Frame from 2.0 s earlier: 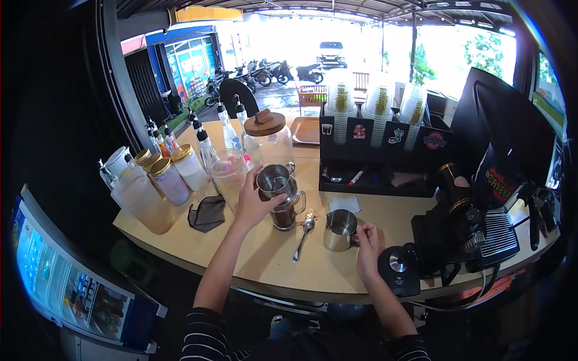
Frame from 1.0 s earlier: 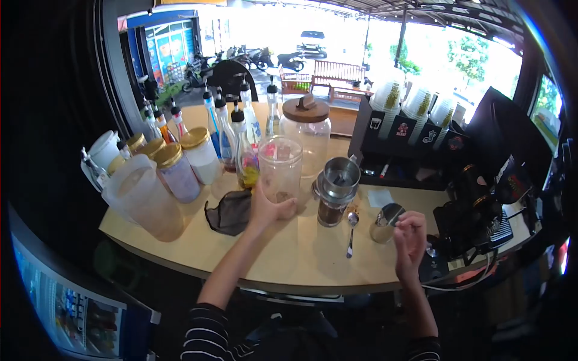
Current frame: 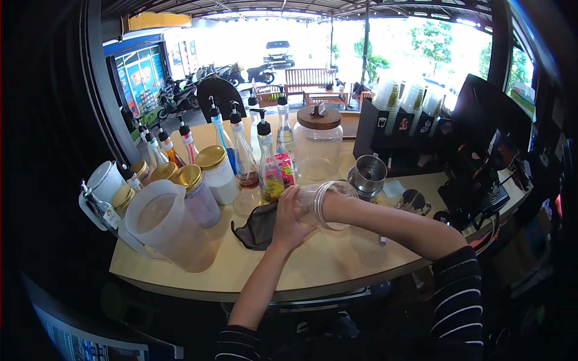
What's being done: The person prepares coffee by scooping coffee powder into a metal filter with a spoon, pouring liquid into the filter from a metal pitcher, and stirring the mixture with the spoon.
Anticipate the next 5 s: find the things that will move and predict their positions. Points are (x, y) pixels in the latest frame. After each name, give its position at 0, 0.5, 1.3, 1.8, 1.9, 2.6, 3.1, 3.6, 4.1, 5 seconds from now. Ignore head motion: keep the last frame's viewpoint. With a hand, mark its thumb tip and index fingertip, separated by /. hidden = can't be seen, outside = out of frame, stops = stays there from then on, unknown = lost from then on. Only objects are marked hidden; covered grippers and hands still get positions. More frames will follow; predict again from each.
clear open coffee jar: (322, 205) (318, 200) (315, 193) (313, 192) (314, 193) (315, 190) (303, 183) stops
white plastic spoon: hidden hidden (325, 185) (325, 184) (326, 184) (345, 167) (397, 156) (393, 160) (383, 160) (384, 174)
left hand: (318, 224)/(298, 186) (315, 221)/(292, 184) (314, 218)/(289, 186) (317, 220)/(291, 188) (319, 220)/(293, 188) (319, 220)/(293, 188) (326, 207)/(298, 182) stops
right hand: (307, 216)/(303, 210) (314, 213)/(303, 208) (338, 191)/(329, 190) (345, 190)/(337, 187) (346, 190)/(337, 187) (365, 170)/(357, 165) (414, 159)/(407, 152) (405, 165)/(401, 156) (397, 165)/(392, 154) (405, 187)/(398, 169)

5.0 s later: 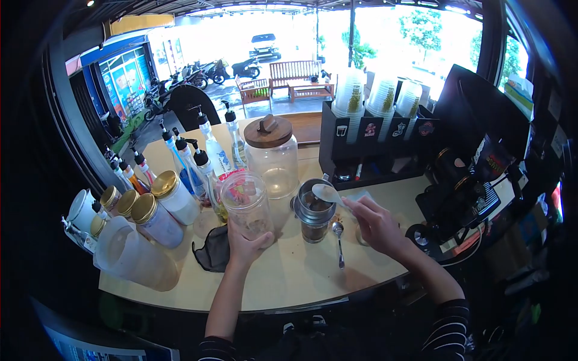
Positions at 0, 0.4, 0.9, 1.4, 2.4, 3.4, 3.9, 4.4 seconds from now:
white plastic spoon: (336, 198) (310, 180) (278, 188) (250, 195) stops
small steel pitcher: (364, 235) (364, 235) (364, 235) (375, 226) (371, 233) (376, 216) (356, 178) (342, 171)
left hand: (272, 234)/(244, 207) (272, 235)/(238, 210) (270, 233)/(240, 207) (252, 229)/(222, 219) (329, 216)/(303, 193) stops
right hand: (356, 215)/(345, 197) (340, 203)/(326, 185) (264, 198)/(251, 189) (396, 214)/(393, 210) (389, 238)/(390, 239) (397, 205)/(401, 207) (365, 163)/(377, 160) (346, 159)/(359, 150)

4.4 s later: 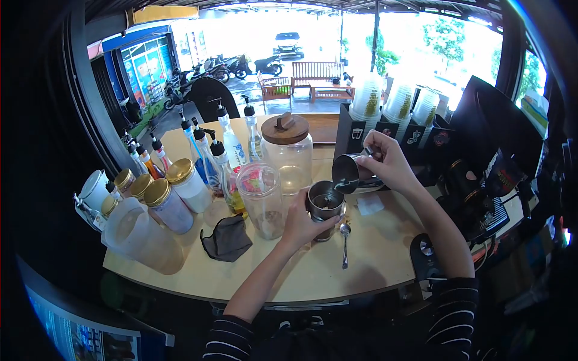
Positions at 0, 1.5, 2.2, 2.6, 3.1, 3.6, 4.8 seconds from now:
small steel pitcher: (353, 172) (346, 168) (348, 163) (348, 163) (379, 222) (380, 235) (380, 235)
metal spoon: (345, 245) (345, 245) (345, 245) (345, 245) (345, 245) (345, 245) (340, 187)
right hand: (357, 160)/(371, 153) (349, 156)/(363, 148) (350, 151)/(363, 144) (354, 149)/(367, 144) (395, 211)/(402, 212) (400, 227)/(403, 219) (345, 184)/(342, 181)

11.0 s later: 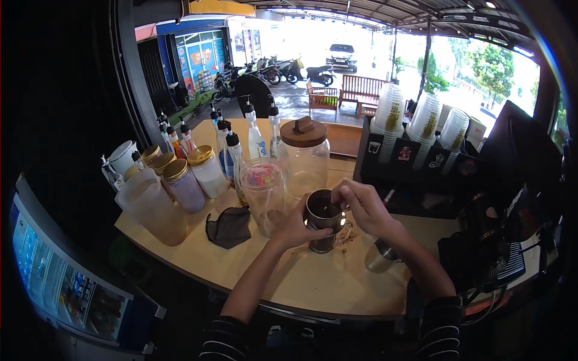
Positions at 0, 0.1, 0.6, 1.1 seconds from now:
metal spoon: (338, 199) (335, 203) (333, 204) (322, 203)
right hand: (341, 189)/(340, 200) (339, 194)/(340, 203) (336, 197)/(338, 203) (323, 197)/(324, 204)

